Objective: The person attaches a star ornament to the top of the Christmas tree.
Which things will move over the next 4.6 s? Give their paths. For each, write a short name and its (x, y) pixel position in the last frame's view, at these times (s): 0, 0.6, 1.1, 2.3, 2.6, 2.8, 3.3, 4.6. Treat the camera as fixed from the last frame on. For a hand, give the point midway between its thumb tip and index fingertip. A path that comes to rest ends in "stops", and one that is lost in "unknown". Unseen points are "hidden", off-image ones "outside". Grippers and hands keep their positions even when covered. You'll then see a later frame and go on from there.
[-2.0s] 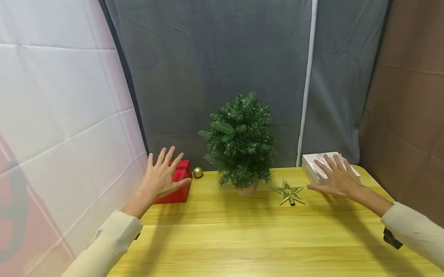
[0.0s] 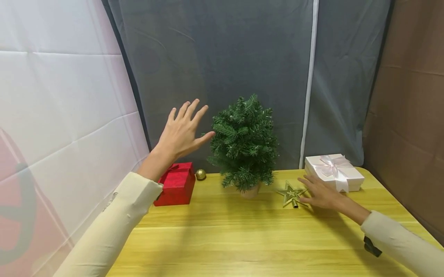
gold star tree topper: (291, 195) (291, 195) (291, 194) (295, 191) (294, 191) (293, 193) (293, 191) (300, 160)
left hand: (202, 120) (215, 118) (225, 116) (226, 125) unknown
right hand: (288, 188) (287, 192) (285, 194) (288, 182) (286, 180) (285, 180) (285, 177) (293, 144)

